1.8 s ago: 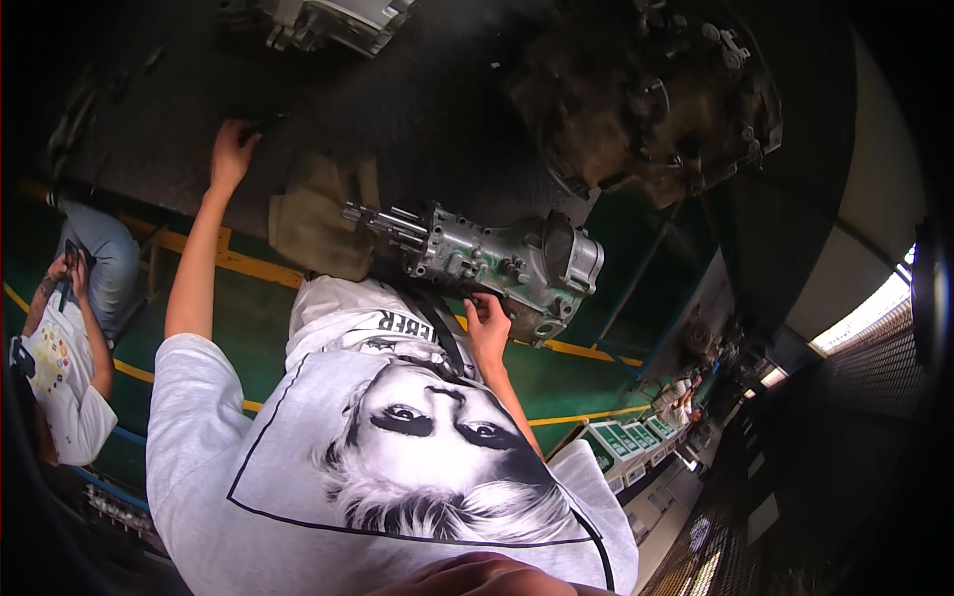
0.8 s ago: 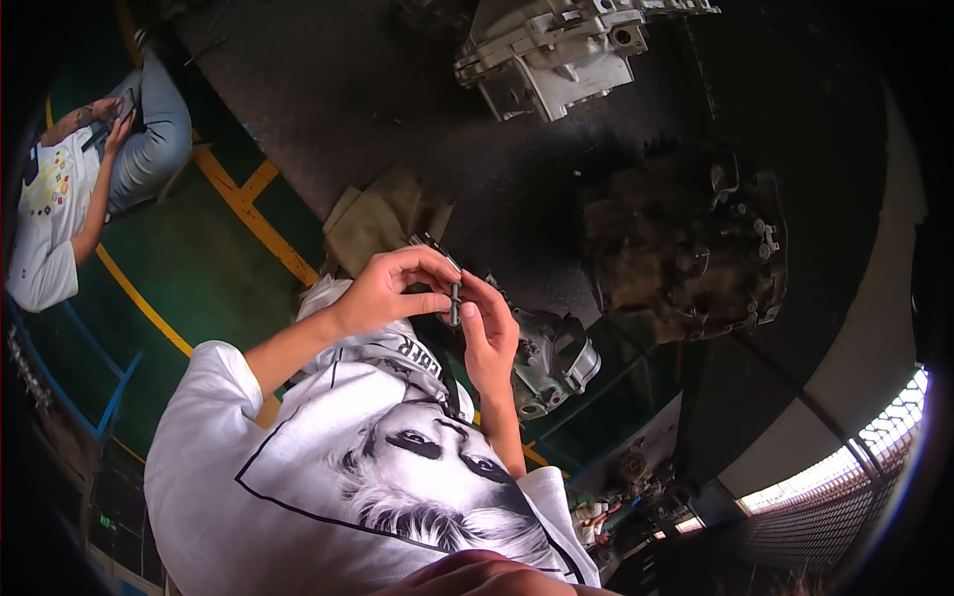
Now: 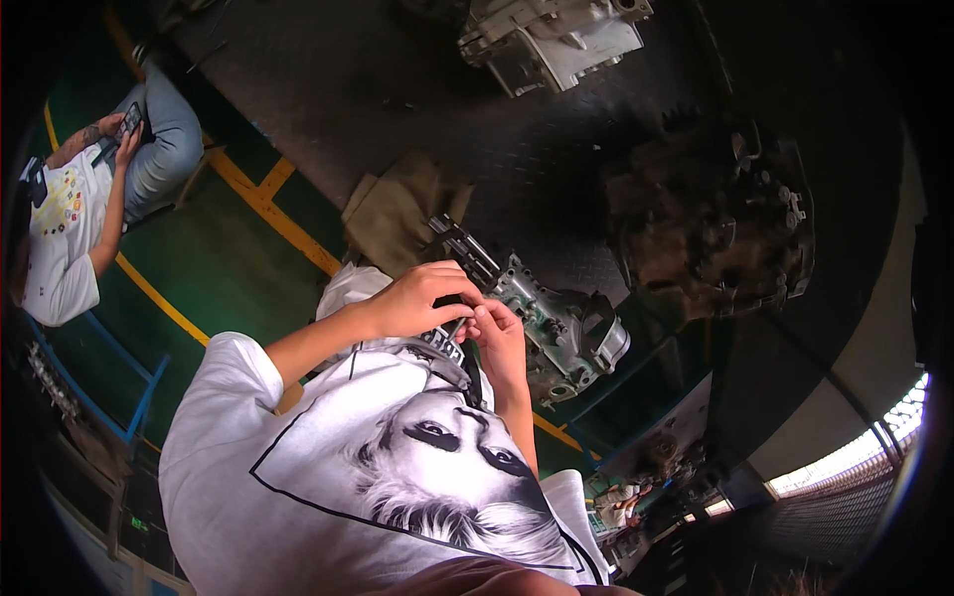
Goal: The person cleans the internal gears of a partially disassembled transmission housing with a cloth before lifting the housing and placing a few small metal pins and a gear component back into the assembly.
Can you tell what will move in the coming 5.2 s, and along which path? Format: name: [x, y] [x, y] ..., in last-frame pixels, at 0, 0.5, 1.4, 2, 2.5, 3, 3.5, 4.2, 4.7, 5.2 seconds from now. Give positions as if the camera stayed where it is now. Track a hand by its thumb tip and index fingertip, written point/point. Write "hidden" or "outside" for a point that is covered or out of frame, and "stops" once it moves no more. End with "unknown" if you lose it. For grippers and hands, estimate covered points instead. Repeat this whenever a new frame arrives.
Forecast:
long dark metal bolt: [465, 322] [501, 331] [485, 324] [481, 317] hidden hidden hidden hidden hidden hidden
left hand: [467, 312]/[472, 300] [430, 247]/[431, 241] [393, 200]/[393, 197] [392, 198]/[392, 195] [390, 192]/[391, 190] [384, 187]/[385, 185] [379, 174]/[380, 172] [390, 201]/[388, 199] [427, 301]/[425, 293] [461, 327]/[467, 310]
right hand: [478, 308]/[466, 302] [500, 339]/[507, 329] [486, 333]/[491, 325] [483, 324]/[490, 320] [482, 321]/[490, 323] [479, 327]/[491, 328] [484, 321]/[480, 331] [488, 319]/[477, 325] [483, 316]/[468, 321] [481, 320]/[466, 323]

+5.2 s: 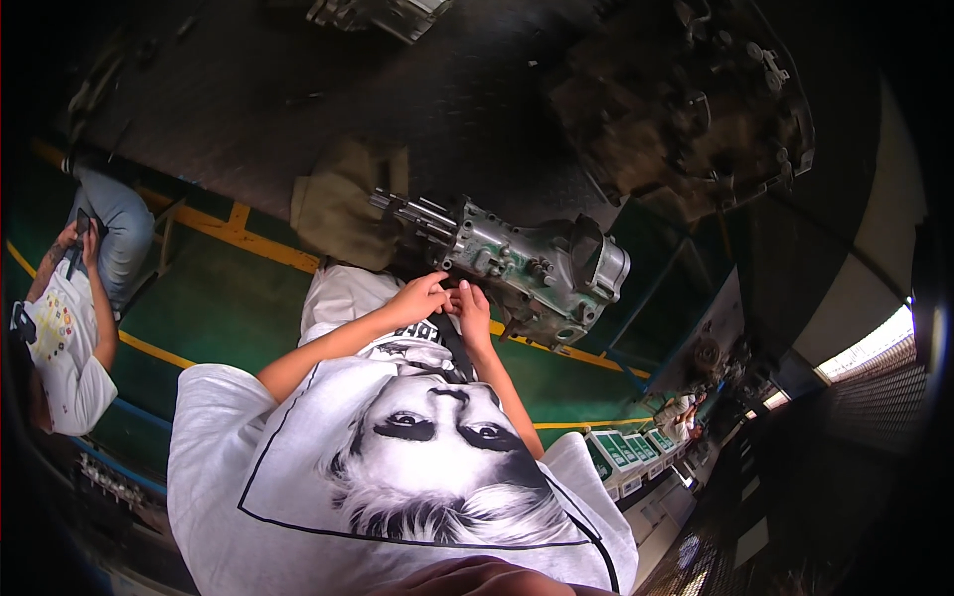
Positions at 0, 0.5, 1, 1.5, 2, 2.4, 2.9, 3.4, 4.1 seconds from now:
dark metal bolt: [312, 97] [312, 97] [312, 97] [312, 97] [290, 112] [274, 125] [302, 168] [451, 219] hidden
dark metal bolt: hidden hidden hidden hidden hidden [319, 101] [477, 150] [545, 260] hidden
left hand: [445, 294]/[449, 275] [449, 298]/[455, 276] [450, 298]/[456, 276] [338, 218]/[340, 220] [310, 108]/[307, 101] [277, 130]/[266, 131] [305, 171]/[297, 169] [454, 225]/[455, 212] [480, 223]/[481, 213]
right hand: [465, 281]/[452, 288] [462, 280]/[451, 286] [461, 282]/[448, 288] [448, 289]/[451, 290] [343, 111]/[342, 92] [319, 108]/[326, 97] [480, 163]/[490, 157] [549, 271]/[556, 260] [516, 238]/[520, 234]

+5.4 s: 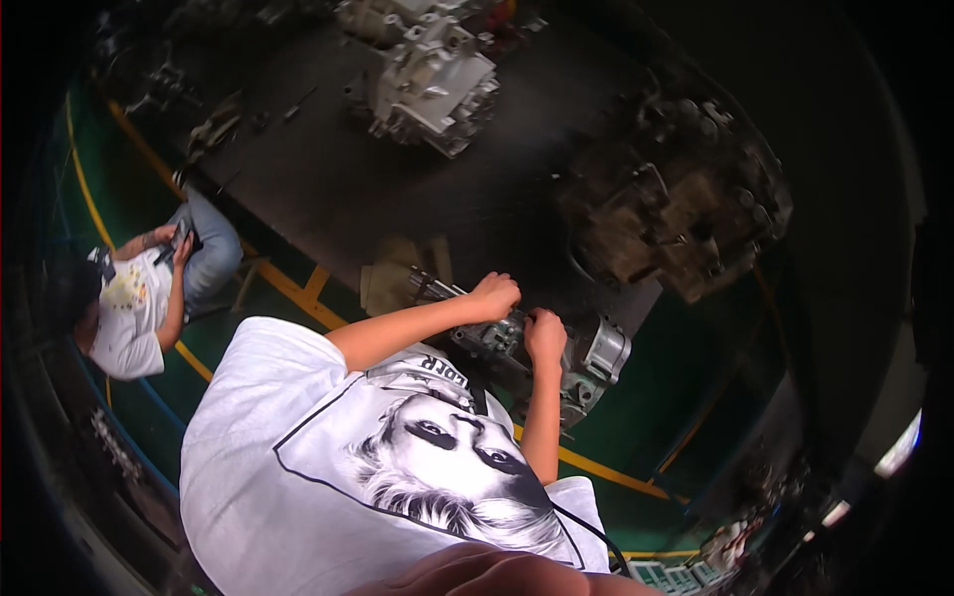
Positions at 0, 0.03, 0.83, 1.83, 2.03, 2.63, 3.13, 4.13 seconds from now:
olive-green cloth: [396, 276] [396, 276] [396, 276] [396, 276] [380, 269] [253, 329] [300, 304] [222, 438]
small wooden chair with white metal frame: hidden hidden hidden [388, 458] [388, 458] [399, 461] [386, 461] [408, 430]
left hand: [508, 311]/[508, 306] [509, 312]/[509, 308] [340, 293]/[345, 290] [361, 467]/[365, 465] [354, 469]/[358, 466] [406, 454]/[412, 449] [384, 468]/[385, 460] [415, 464]/[407, 460]
right hand: [528, 319]/[531, 317] [528, 319]/[532, 317] [513, 300]/[512, 286] [418, 287]/[430, 268] [396, 284]/[408, 271] [300, 299]/[300, 288] [343, 290]/[344, 280] [240, 404]/[236, 389]

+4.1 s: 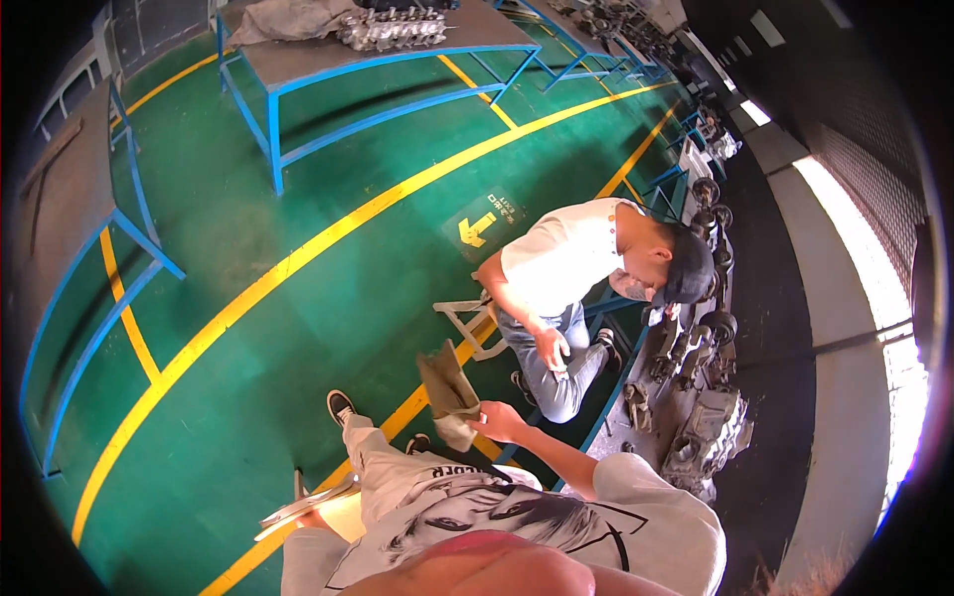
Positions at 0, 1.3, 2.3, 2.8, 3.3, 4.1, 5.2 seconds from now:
olive-green cloth: [449, 393] [382, 288] [552, 235] [584, 176] [622, 127] [691, 160] [696, 127]
small wooden chair with white metal frame: [328, 510] [270, 509] [277, 320] [384, 170] [485, 131] [573, 109] hidden
left hand: [276, 501]/[280, 494] [244, 533]/[241, 525] [205, 280]/[211, 281] [347, 125]/[352, 127] unknown
right hand: [470, 423]/[484, 419] [418, 270]/[433, 274] [483, 269]/[491, 272] [523, 196]/[529, 202] [578, 170]/[582, 175] [647, 175]/[650, 180] [687, 157]/[688, 160]

